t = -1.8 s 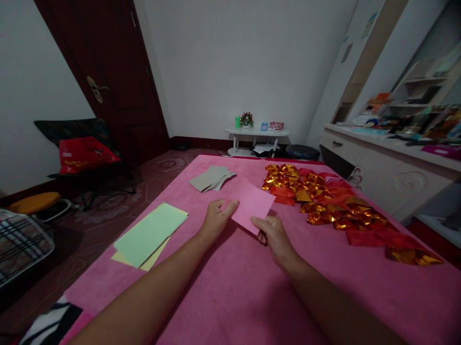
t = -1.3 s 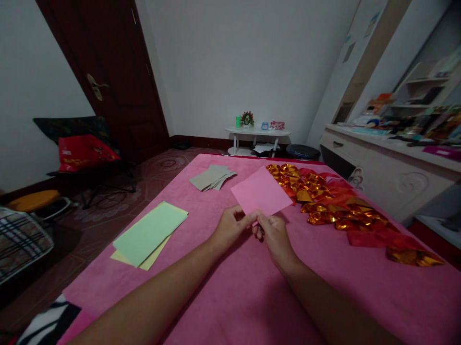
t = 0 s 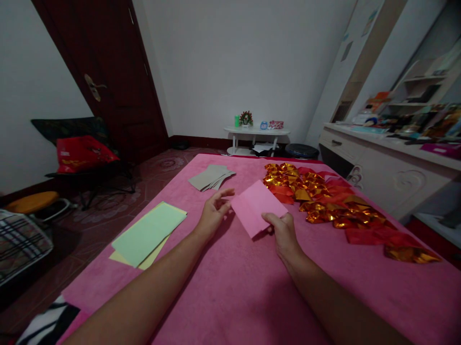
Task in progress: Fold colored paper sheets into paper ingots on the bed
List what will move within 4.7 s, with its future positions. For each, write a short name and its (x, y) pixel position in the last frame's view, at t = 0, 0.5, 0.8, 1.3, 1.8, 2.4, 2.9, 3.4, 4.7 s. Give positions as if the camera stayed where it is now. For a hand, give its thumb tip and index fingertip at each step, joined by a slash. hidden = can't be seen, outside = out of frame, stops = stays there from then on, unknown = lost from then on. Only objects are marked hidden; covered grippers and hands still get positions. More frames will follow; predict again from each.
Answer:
pink paper sheet: (258, 207) (258, 208) (259, 204) (249, 199) (247, 217) (249, 221) (242, 214) (243, 213) (250, 217)
left hand: (234, 202)/(232, 190) (236, 209)/(240, 207) (236, 213)/(242, 210) (237, 203)/(238, 203) (237, 200)/(231, 196) (245, 214)/(243, 202) (238, 209)/(234, 196) (238, 210)/(235, 197) (246, 212)/(243, 202)
right hand: (263, 212)/(264, 216) (266, 211)/(264, 209) (269, 207)/(267, 206) (272, 202)/(270, 196) (267, 206)/(267, 196) (257, 216)/(257, 202) unknown

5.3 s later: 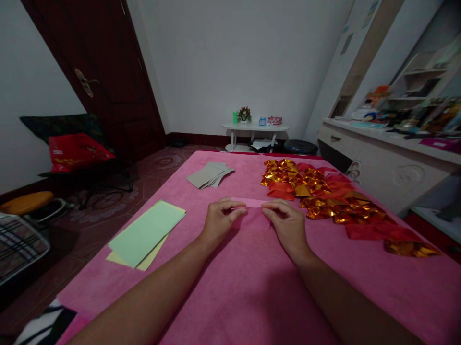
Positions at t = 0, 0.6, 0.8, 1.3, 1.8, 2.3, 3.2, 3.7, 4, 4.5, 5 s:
right hand: (265, 208)/(263, 207) (265, 210)/(268, 201) (264, 210)/(267, 196) (260, 212)/(262, 204) (262, 212)/(261, 208) (264, 212)/(265, 214) (269, 208)/(270, 209) (270, 208)/(272, 209) (273, 206)/(275, 208) stops

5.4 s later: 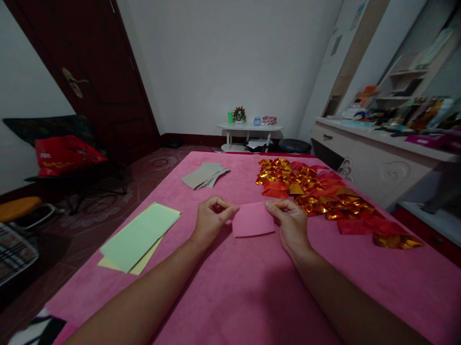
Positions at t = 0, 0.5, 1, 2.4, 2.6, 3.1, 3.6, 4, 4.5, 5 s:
pink paper sheet: (254, 219) (253, 228) (254, 230) (250, 224) (249, 226) (250, 226) (248, 211) (246, 212) (246, 211) (243, 212)
left hand: (238, 207)/(230, 211) (234, 220)/(245, 218) (246, 221)/(246, 221) (244, 211)/(245, 214) (245, 212)/(246, 216) (246, 212)/(240, 218) (238, 205)/(235, 208) (236, 221)/(235, 224) (230, 224)/(230, 228) (272, 245)/(267, 217)
right hand: (268, 204)/(272, 206) (264, 214)/(266, 217) (265, 216)/(262, 216) (257, 210)/(260, 209) (251, 213)/(251, 212) (252, 214)/(255, 218) (262, 206)/(266, 211) (268, 215)/(262, 221) (238, 241)/(235, 216) (257, 238)/(255, 217)

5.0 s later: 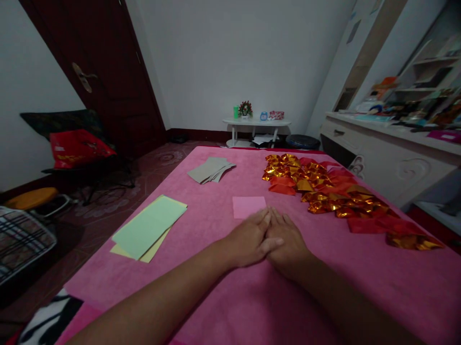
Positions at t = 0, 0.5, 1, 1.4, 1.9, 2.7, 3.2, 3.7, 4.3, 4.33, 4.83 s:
pink paper sheet: (249, 207) (249, 207) (252, 207) (248, 209) (246, 210) (258, 196) (257, 195) (258, 196) (259, 196) (259, 196) (252, 194)
left hand: (280, 240)/(274, 212) (269, 239)/(247, 237) (238, 197)/(229, 205) (240, 187)/(232, 200) (240, 191)/(235, 201) (251, 196)/(248, 201) (253, 195)/(254, 192) (255, 195)/(255, 192) (253, 190)/(255, 192) (254, 191)/(255, 191) (245, 181)/(238, 169)
right hand: (263, 233)/(261, 212) (262, 232)/(261, 212) (272, 202)/(272, 210) (261, 198)/(262, 197) (252, 217)/(251, 207) (274, 187)/(270, 185) (272, 189)/(273, 178) (275, 187)/(272, 181) (274, 186)/(274, 181) (274, 186)/(273, 181) (267, 191)/(267, 181)

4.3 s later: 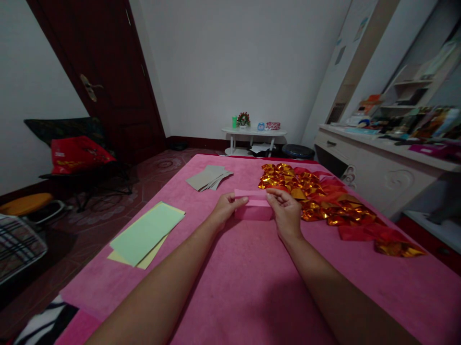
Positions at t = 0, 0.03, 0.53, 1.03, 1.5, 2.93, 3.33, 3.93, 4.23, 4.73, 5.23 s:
pink paper sheet: (254, 204) (254, 204) (247, 201) (250, 207) (254, 210) (242, 201) (246, 205) (253, 206) stops
left hand: (248, 198)/(251, 200) (249, 199)/(250, 199) (241, 189)/(235, 178) (238, 195)/(243, 190) (247, 196)/(243, 182) (232, 188)/(230, 184) (237, 190)/(236, 185) (242, 192)/(242, 189) (243, 192)/(244, 192) (245, 191)/(244, 194) (248, 196)/(246, 193)
right hand: (268, 194)/(268, 190) (268, 195)/(267, 190) (262, 199)/(261, 190) (266, 199)/(263, 193) (269, 194)/(268, 186) (244, 217)/(255, 193) (258, 200)/(270, 185) (262, 202)/(268, 186) (264, 200)/(273, 183) stops

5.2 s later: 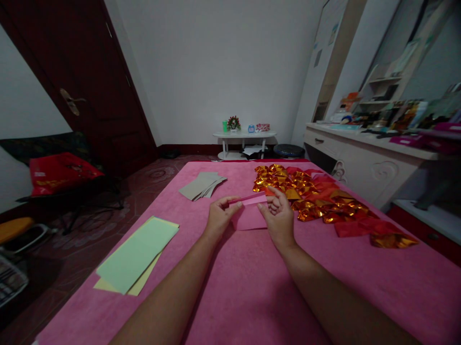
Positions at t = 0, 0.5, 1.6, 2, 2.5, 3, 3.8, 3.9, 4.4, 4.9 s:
left hand: (242, 202)/(241, 200) (240, 203)/(238, 199) (241, 203)/(239, 206) (247, 211)/(245, 203) (248, 210)/(244, 212) (242, 204)/(231, 187) (244, 209)/(242, 196) (244, 208)/(240, 194) (240, 204)/(230, 186) (240, 204)/(240, 203)
right hand: (261, 204)/(269, 188) (261, 204)/(268, 188) (253, 207)/(255, 205) (257, 204)/(258, 208) (261, 201)/(274, 214) (262, 202)/(269, 188) (254, 209)/(255, 197) (255, 209)/(257, 193) (257, 206)/(265, 188) (261, 202)/(260, 201)

